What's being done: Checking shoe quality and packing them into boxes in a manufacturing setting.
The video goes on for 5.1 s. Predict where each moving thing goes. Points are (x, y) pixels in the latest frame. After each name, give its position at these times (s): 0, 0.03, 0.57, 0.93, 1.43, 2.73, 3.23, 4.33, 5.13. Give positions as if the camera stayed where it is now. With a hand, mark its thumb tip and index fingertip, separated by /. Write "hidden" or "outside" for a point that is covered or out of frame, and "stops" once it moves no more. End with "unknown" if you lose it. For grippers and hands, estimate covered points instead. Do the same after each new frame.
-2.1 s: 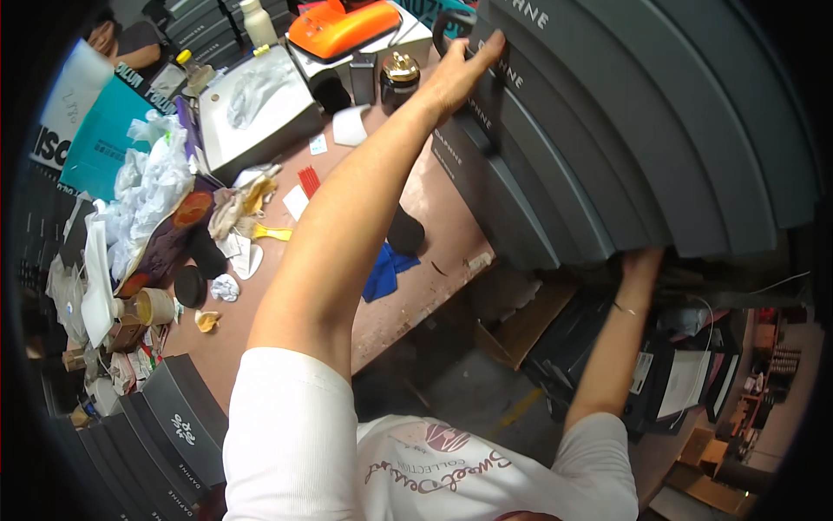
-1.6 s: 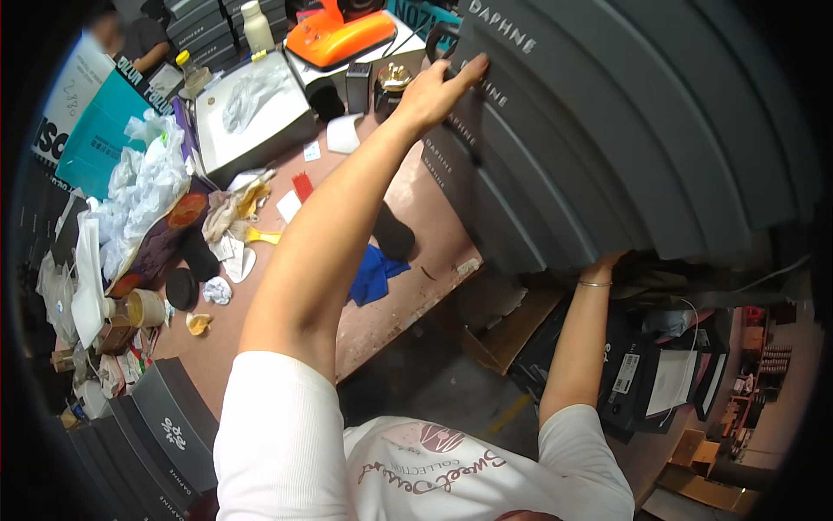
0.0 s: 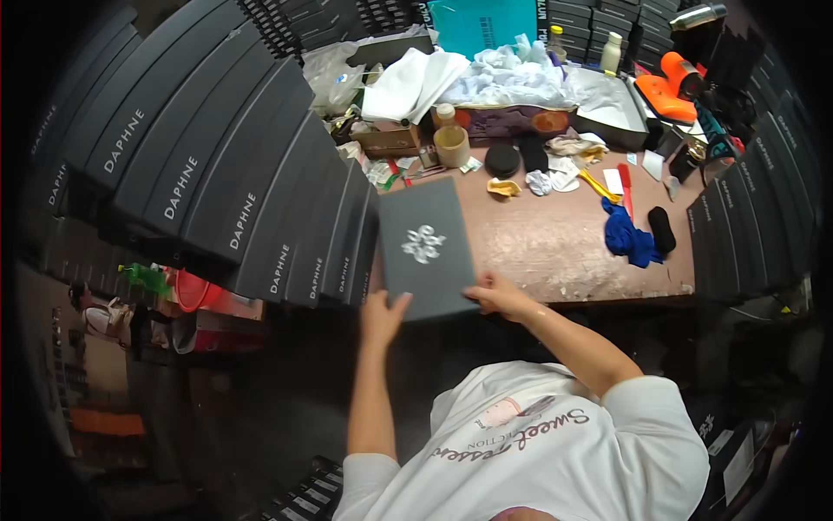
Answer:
gray shoebox base: (428, 258) (439, 262) (536, 245) (543, 246) stops
gray shoebox lid with white interior: (426, 245) (436, 250) (533, 230) (427, 262) stops
pink satin high-heeled shoe: hidden hidden hidden (548, 229) (535, 227) (544, 266) (485, 296) (500, 302) (429, 258)
crumpled white paper stuffing: hidden hidden hidden (540, 240) hidden (561, 273) (498, 301) (484, 284) hidden
left hand: (403, 295)/(382, 296) (419, 302)/(399, 304) (478, 285)/(448, 255) (397, 302)/(382, 280) (416, 202)/(408, 190) (500, 191)/(510, 200) (459, 287)/(494, 288) (485, 289)/(490, 280) (424, 253)/(429, 243)
right hand: (460, 290)/(472, 283) (478, 294)/(488, 288) (584, 261)/(580, 240) (511, 318)/(507, 284) (547, 270)/(550, 232) (570, 244)/(563, 242) (505, 350)/(504, 320) (498, 297)/(492, 281) (507, 296)/(512, 264)

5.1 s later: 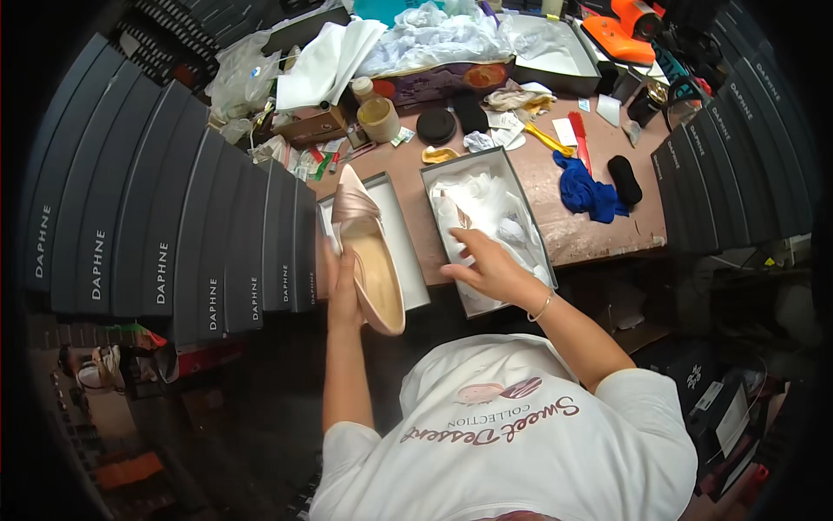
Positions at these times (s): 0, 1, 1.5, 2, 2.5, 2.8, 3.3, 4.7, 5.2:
pink satin high-heeled shoe: (366, 250) (379, 219) stops
pink satin high-heeled shoe: hidden (480, 218) (468, 200) (435, 230) (430, 246) (450, 264) (455, 265) (443, 271) (462, 284)
white shoe dust bag: (488, 221) (496, 248) (517, 227) (505, 244) (489, 241) (491, 232) stops
left hand: (354, 253)/(361, 237) (464, 262)/(460, 258) (462, 226)/(466, 216) (414, 225)/(438, 215) (412, 233)/(450, 224) (426, 257)/(452, 244) (440, 266)/(433, 248) (440, 272)/(426, 252) (464, 300)/(450, 269)
right hand: (453, 282)/(454, 244) (504, 238)/(506, 241) (503, 239)/(507, 235) (493, 245)/(491, 222) (484, 238)/(479, 227) (471, 252)/(459, 221) (457, 240)/(445, 220) (448, 274)/(439, 257) (451, 256)/(445, 200)

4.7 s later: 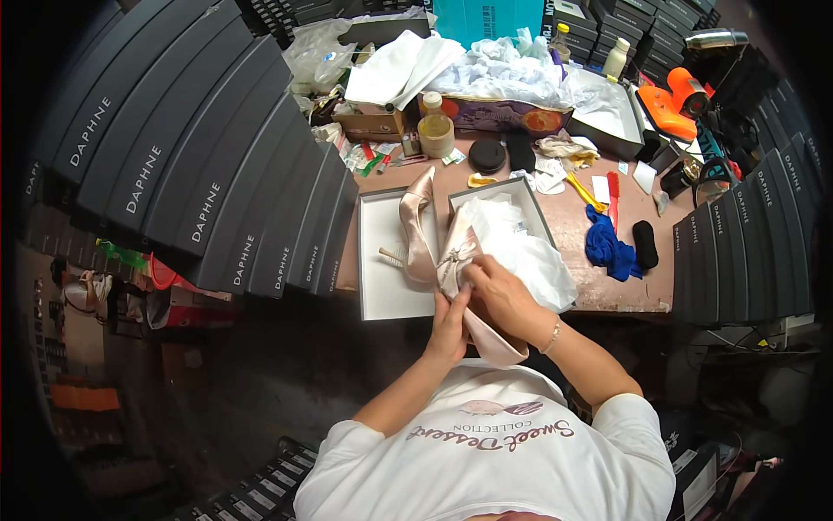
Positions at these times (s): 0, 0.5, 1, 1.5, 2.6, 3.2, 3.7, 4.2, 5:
pink satin high-heeled shoe: (418, 228) (418, 228) (418, 228) (418, 228) (447, 330) (467, 316) (457, 309) (448, 302) (446, 344)
pink satin high-heeled shoe: (475, 287) (488, 302) (473, 285) (491, 215) (520, 224) (480, 253) stops
small yellow cloth: (479, 180) (479, 180) (479, 180) (479, 180) (479, 180) (479, 180) (479, 180) (483, 178) (439, 350)
left hand: (469, 287)/(457, 268) (483, 319)/(475, 289) (465, 298)/(467, 268) (471, 256)/(454, 223) (453, 300)/(488, 302) (449, 306)/(464, 280) unknown
right hand: (474, 292)/(471, 274) (481, 277)/(488, 224) (482, 263)/(480, 225) (481, 293)/(497, 234) (513, 272)/(519, 247) (518, 268)/(523, 248) (534, 164)/(532, 161) (481, 180)/(480, 173) (450, 331)/(454, 327)

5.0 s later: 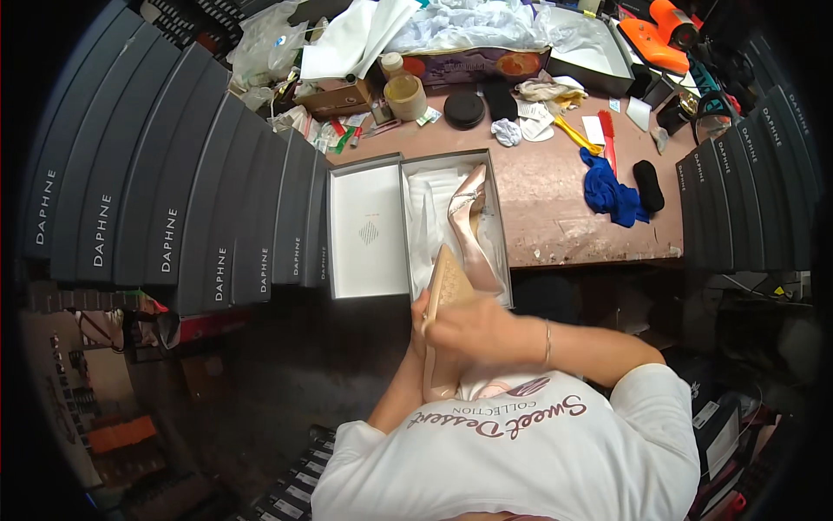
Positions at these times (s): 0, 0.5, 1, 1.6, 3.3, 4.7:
pink satin high-heeled shoe: (445, 319) (450, 318) (442, 312) (392, 263) (446, 323) (375, 213)
pink satin high-heeled shoe: (470, 228) (470, 228) (470, 228) (470, 228) (470, 228) (469, 184)
small yellow cloth: (436, 328) (459, 327) (489, 246) (402, 50) (430, 259) (528, 247)
left hand: (417, 290)/(458, 277) (421, 283)/(467, 277) (410, 281)/(460, 263) (350, 234)/(400, 224) (413, 283)/(455, 272) (441, 212)/(443, 212)
right hand: (446, 306)/(449, 302) (471, 336)/(475, 331) (478, 217)/(470, 217) (406, 60)/(400, 51) (437, 268)/(441, 264) (503, 214)/(503, 233)

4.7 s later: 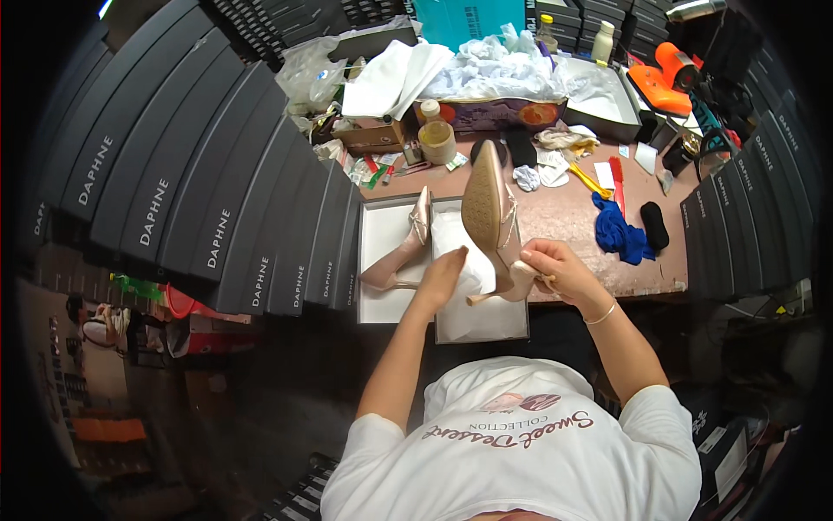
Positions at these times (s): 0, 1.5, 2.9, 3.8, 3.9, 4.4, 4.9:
pink satin high-heeled shoe: (404, 247) (404, 247) (410, 253) (438, 265) (442, 262) (447, 258) (397, 221)
pink satin high-heeled shoe: (493, 221) (483, 338) (495, 254) (508, 268) (509, 266) (499, 262) (550, 231)
small yellow cloth: (544, 277) (476, 342) (544, 167) stops
left hand: (466, 249)/(465, 250) (458, 312)/(484, 305) (399, 276)/(391, 264) (432, 331)/(421, 282) (435, 333)/(426, 285) (428, 320)/(428, 284) (477, 311)/(466, 269)
right hand: (523, 249)/(522, 265) (486, 353)/(489, 344) (495, 281)/(497, 261) (507, 339)/(531, 271) (509, 339)/(529, 270) (518, 322)/(522, 267) (517, 262)/(523, 220)

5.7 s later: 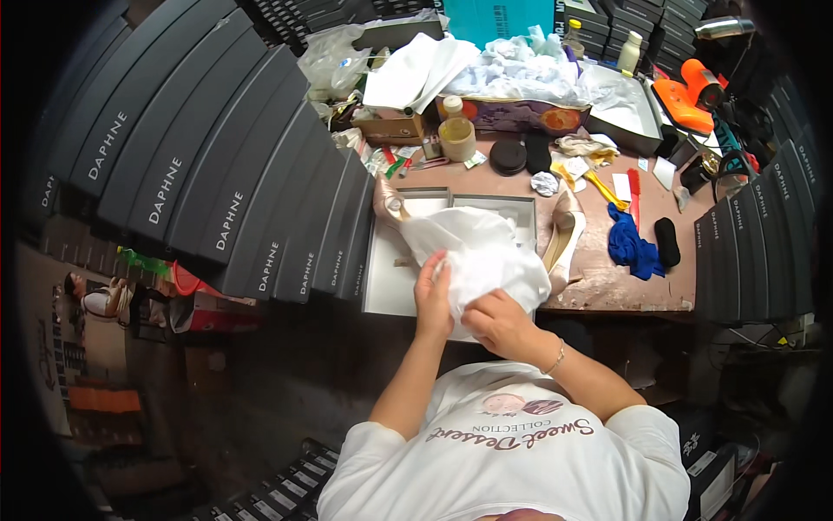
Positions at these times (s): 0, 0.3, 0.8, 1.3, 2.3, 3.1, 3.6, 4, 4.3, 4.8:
pink satin high-heeled shoe: (564, 237) (564, 237) (564, 237) (564, 237) (591, 249) (566, 278) (579, 258) (610, 244) (596, 229) (596, 229)
white shoe dust bag: (479, 263) (474, 269) (473, 253) (453, 265) (491, 261) (505, 237) (575, 252) (611, 241) (600, 229) (600, 229)
white shoe dust bag: hidden hidden hidden hidden hidden (482, 271) (482, 271) (482, 271) (474, 277) (406, 286)
left hand: (444, 263)/(439, 248) (430, 246)/(440, 242) (486, 317)/(482, 278) (445, 284)/(440, 277) (442, 250)/(441, 233) (495, 238)/(495, 223) (583, 329)/(607, 313) (557, 319)/(562, 271) (439, 284)/(435, 265) (372, 310)/(365, 303)
right hand: (476, 329)/(471, 322) (513, 317)/(514, 291) (492, 293)/(486, 266) (486, 298)/(483, 254) (570, 284)/(589, 269) (625, 291)/(588, 281) (605, 292)/(585, 268) (593, 276)/(594, 258) (505, 283)/(500, 253) (493, 239)/(490, 232)

